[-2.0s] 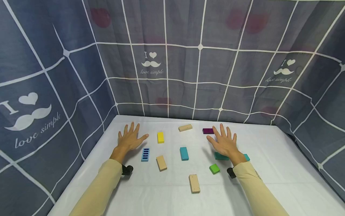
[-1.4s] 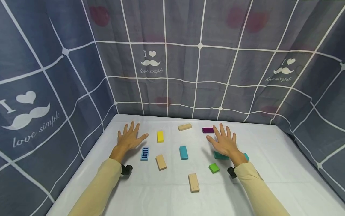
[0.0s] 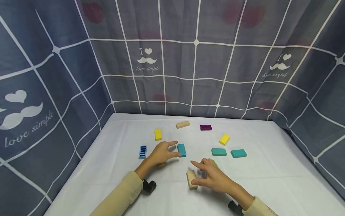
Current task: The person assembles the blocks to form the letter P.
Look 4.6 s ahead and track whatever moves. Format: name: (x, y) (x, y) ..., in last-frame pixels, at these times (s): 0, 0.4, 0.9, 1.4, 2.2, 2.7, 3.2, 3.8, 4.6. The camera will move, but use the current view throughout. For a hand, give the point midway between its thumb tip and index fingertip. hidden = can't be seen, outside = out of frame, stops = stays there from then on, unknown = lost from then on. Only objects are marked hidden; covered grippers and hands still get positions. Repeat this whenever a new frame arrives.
turquoise blue block: (182, 150) (182, 150) (182, 150) (185, 154) (189, 162) stops
wide plain wooden block: (162, 164) (162, 164) (162, 164) (162, 164) (162, 164) (162, 164) (162, 164) (163, 161) (164, 157)
left hand: (178, 149) (178, 150) (180, 151) (183, 156) (186, 163) (186, 162) (187, 162) (182, 157) (161, 160)
right hand: (191, 173) (190, 178) (191, 180) (190, 180) (189, 179) (189, 179) (190, 174) stops

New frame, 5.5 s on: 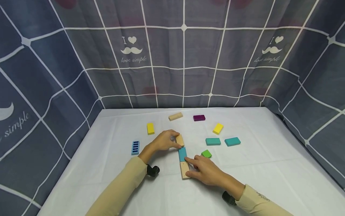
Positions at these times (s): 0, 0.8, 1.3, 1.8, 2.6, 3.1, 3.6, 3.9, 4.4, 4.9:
blue striped block: (135, 148) (135, 148) (135, 148) (135, 148) (135, 148) (135, 148) (136, 146) (136, 144) (160, 129) (176, 128)

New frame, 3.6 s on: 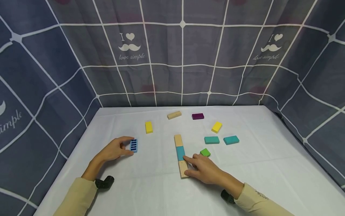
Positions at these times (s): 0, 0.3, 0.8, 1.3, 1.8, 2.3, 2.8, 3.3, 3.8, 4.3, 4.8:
blue striped block: (134, 145) (134, 143) (158, 128) (175, 127) (178, 129) stops
left hand: (131, 148) (132, 145) (156, 129) (173, 127) (176, 129) (175, 130) (175, 130) (174, 129) (155, 120) (145, 127) (146, 128)

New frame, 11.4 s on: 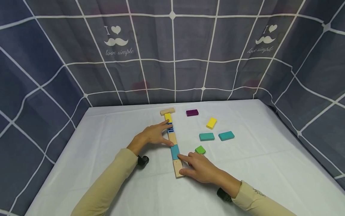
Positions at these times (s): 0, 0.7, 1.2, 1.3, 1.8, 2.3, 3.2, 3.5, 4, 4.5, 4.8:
narrow plain wooden block: (168, 111) (168, 111) (168, 111) (168, 111) (167, 111) (166, 111) (176, 112) stops
right hand: (177, 165) (175, 122) (171, 109) (169, 108) (168, 108) (169, 111) (179, 111) (179, 111) (180, 109) (197, 112) (198, 114)

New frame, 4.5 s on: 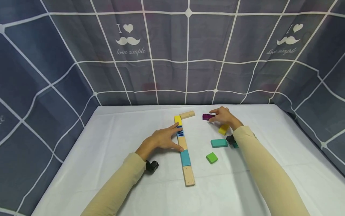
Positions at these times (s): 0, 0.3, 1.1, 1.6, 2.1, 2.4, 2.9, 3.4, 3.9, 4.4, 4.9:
purple block: (209, 117) (209, 117) (203, 116) stops
yellow block: (223, 129) (223, 129) (223, 129) (223, 129) (223, 129) (223, 129) (226, 128) (225, 128) (217, 124) (214, 122) (214, 121)
teal green block: (219, 143) (219, 143) (214, 144) stops
right hand: (209, 116) (210, 118) (204, 115) (202, 115) (206, 114) (217, 119) (224, 126) (224, 128) (216, 125) (214, 122) (215, 121)

